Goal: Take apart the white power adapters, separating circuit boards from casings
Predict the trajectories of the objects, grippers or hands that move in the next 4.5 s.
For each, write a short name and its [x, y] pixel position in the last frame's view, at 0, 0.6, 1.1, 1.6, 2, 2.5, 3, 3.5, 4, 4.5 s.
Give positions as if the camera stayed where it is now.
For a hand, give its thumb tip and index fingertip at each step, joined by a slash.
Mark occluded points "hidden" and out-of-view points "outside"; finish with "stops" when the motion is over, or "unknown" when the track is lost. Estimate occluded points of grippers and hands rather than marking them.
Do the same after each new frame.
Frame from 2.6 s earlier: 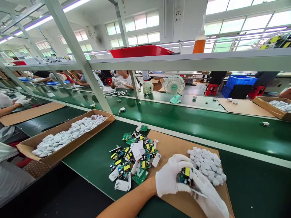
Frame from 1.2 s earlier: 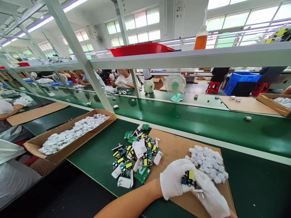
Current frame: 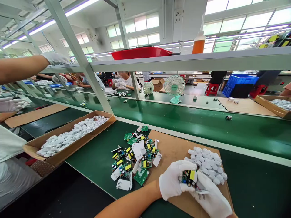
circuit board with white end cap: [190, 178] [180, 164] [182, 168] [185, 167] [186, 167] [187, 171] [187, 167] [191, 167] [188, 167] [189, 169]
left hand: [199, 196]/[197, 170] [189, 176]/[185, 158] [190, 182]/[187, 161] [190, 181]/[187, 155] [190, 180]/[189, 157] [192, 182]/[194, 162] [189, 178]/[188, 152] [187, 171]/[187, 153] [191, 171]/[195, 164] [190, 168]/[196, 164]
right hand: [191, 176]/[187, 173] [205, 160]/[202, 152] unknown

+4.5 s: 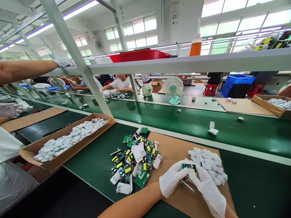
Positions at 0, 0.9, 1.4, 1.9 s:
left hand: [190, 169]/[196, 165] [192, 179]/[193, 170] [191, 179]/[193, 169] [193, 174]/[191, 163]

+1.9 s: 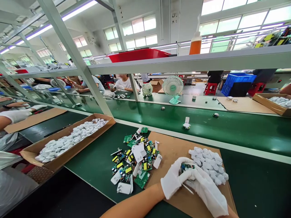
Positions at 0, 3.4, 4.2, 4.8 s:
circuit board with white end cap: [186, 169] [173, 152] [177, 155] [188, 168]
left hand: [193, 174]/[191, 162] [176, 156]/[170, 145] [177, 157]/[174, 145] [187, 168]/[192, 157]
right hand: [193, 167]/[190, 161] [194, 158]/[193, 161] unknown

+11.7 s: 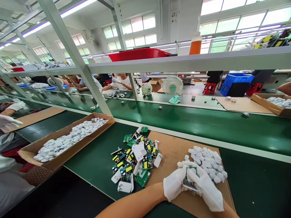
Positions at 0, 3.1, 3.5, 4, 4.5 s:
circuit board with white end cap: [191, 177] [186, 123] [138, 115] stops
circuit board with yellow transformers and white end cap: hidden hidden hidden [155, 155] [185, 188]
left hand: [187, 162]/[199, 170] [178, 121]/[176, 117] [163, 141]/[165, 133] [163, 155]/[163, 156] [184, 196]/[187, 190]
right hand: [191, 166]/[187, 160] [188, 171]/[181, 162] [186, 175]/[178, 166] [192, 167]/[188, 156] [188, 162]/[187, 161]

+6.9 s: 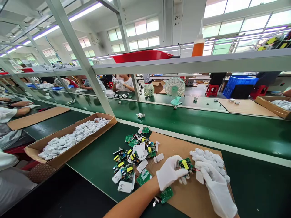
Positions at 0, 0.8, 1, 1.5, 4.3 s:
circuit board with yellow transformers and white end cap: [186, 166] [187, 167] [187, 169] [187, 166] [189, 177]
left hand: [192, 172]/[185, 167] [188, 173]/[189, 166] [189, 175]/[190, 166] [188, 172]/[190, 165] [196, 195]/[194, 161]

